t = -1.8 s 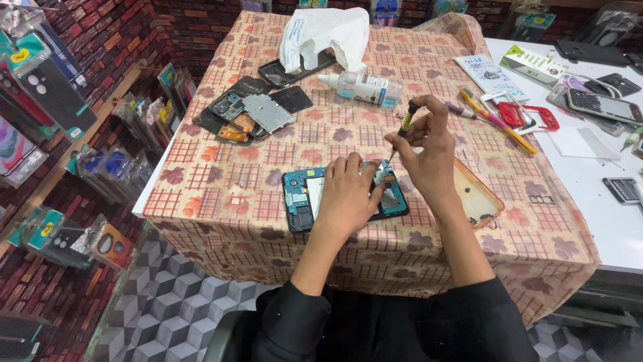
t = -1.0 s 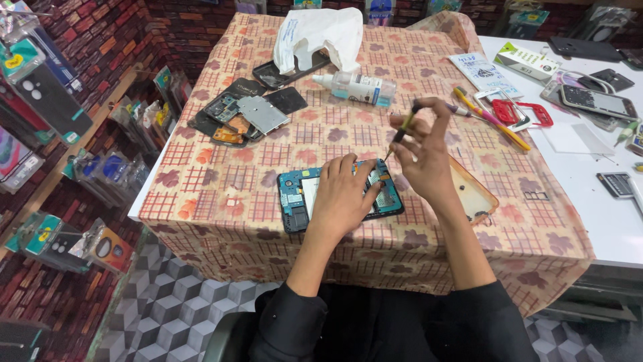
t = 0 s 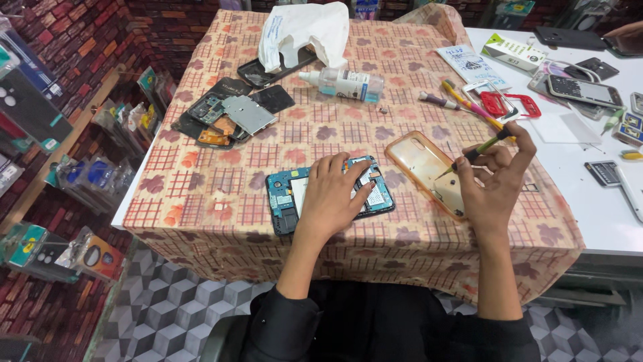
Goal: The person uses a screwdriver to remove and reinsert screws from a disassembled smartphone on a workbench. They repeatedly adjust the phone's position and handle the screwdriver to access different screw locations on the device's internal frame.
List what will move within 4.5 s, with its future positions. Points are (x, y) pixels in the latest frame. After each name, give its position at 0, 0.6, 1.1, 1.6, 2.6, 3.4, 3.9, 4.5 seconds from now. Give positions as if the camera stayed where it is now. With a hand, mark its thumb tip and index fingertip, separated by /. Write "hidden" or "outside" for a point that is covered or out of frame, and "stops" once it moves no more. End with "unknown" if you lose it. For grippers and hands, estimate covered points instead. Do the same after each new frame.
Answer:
black and green screwdriver: (476, 152) (470, 152) (471, 152) (457, 151) (420, 161) stops
left hand: (370, 187)/(367, 162) (370, 186)/(365, 162) (370, 186)/(365, 162) (372, 192)/(369, 170) (374, 194)/(378, 183) (374, 196)/(378, 189) stops
right hand: (462, 161)/(509, 131) (456, 161)/(503, 126) (458, 160)/(506, 131) (443, 160)/(493, 129) (408, 170)/(451, 134) (408, 173)/(450, 135) (409, 172)/(452, 135) (411, 171)/(456, 134)

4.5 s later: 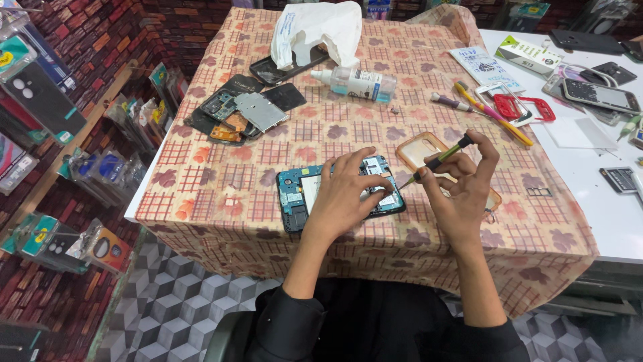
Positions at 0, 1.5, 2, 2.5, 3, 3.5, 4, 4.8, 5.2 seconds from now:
black and green screwdriver: (436, 162) (437, 162) (437, 161) (435, 163) (432, 157) (436, 159) (436, 160) (414, 163) (403, 162)
right hand: (423, 171)/(470, 135) (425, 170)/(472, 134) (425, 169)/(472, 133) (422, 171)/(469, 134) (421, 167)/(462, 126) (420, 167)/(468, 129) (421, 170)/(470, 131) (406, 175)/(434, 133) (387, 167)/(415, 132)

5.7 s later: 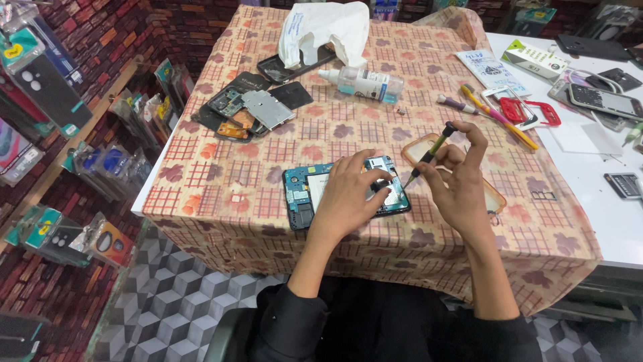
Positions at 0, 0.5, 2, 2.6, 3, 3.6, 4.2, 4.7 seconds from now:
black and green screwdriver: (428, 156) (430, 162) (495, 156) (477, 157) (479, 158) (460, 153) (315, 138) (305, 140)
left hand: (387, 193)/(388, 180) (387, 193)/(387, 179) (384, 184)/(385, 173) (383, 184)/(384, 172) (381, 181)/(385, 172) (280, 200)/(281, 188) (283, 216)/(283, 199) (280, 220)/(281, 198)
right hand: (424, 166)/(456, 127) (426, 175)/(459, 137) (477, 161)/(535, 147) (460, 162)/(511, 147) (464, 162)/(517, 147) (439, 158)/(497, 148) (306, 146)/(338, 113) (297, 148)/(324, 113)

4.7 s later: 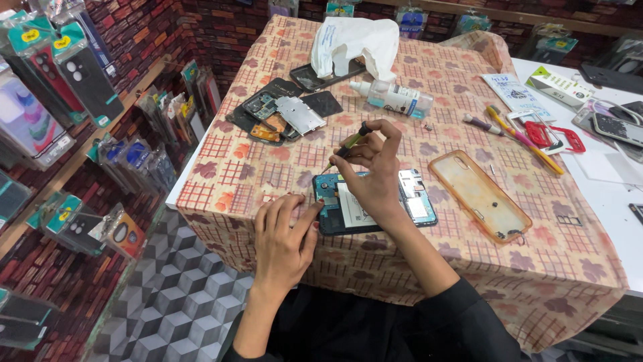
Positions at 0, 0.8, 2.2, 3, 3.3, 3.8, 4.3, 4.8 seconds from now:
right hand: (335, 156)/(368, 125) (341, 169)/(377, 136) (341, 160)/(375, 134) (340, 159)/(374, 132) (340, 159)/(374, 133) (339, 161)/(371, 134) (328, 163)/(354, 128) (344, 148)/(374, 120)

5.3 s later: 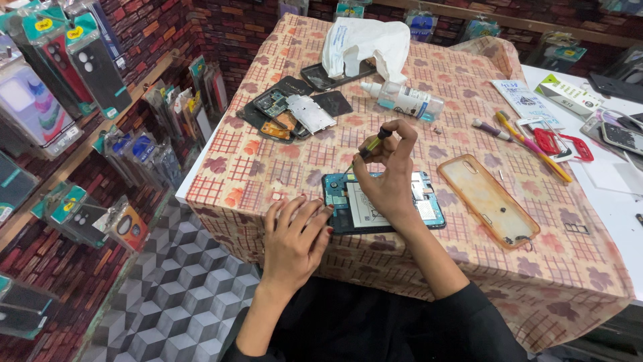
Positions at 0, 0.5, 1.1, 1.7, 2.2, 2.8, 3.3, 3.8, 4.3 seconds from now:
black and green screwdriver: (367, 151) (366, 149) (356, 152) (361, 151) (373, 158) (364, 162) stops
left hand: (329, 227)/(329, 209) (356, 248)/(339, 222) (357, 249)/(340, 223) (355, 248)/(339, 222) (348, 240)/(338, 220) (349, 238)/(334, 215) stops
right hand: (356, 156)/(385, 127) (355, 155)/(385, 125) (348, 157)/(376, 130) (354, 157)/(384, 130) (362, 164)/(400, 131) (351, 173)/(385, 135) stops

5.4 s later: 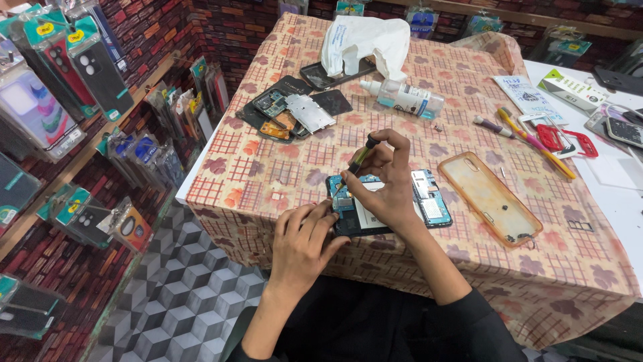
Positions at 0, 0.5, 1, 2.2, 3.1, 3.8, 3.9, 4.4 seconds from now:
black and green screwdriver: (356, 166) (356, 166) (353, 168) (348, 162) (363, 159) (515, 169) (514, 168) (509, 167)
right hand: (345, 174)/(375, 137) (346, 174)/(376, 138) (342, 176)/(370, 137) (343, 179)/(364, 137) (359, 170)/(386, 131) (507, 172)/(557, 154) (503, 171)/(552, 153) (500, 168)/(545, 149)

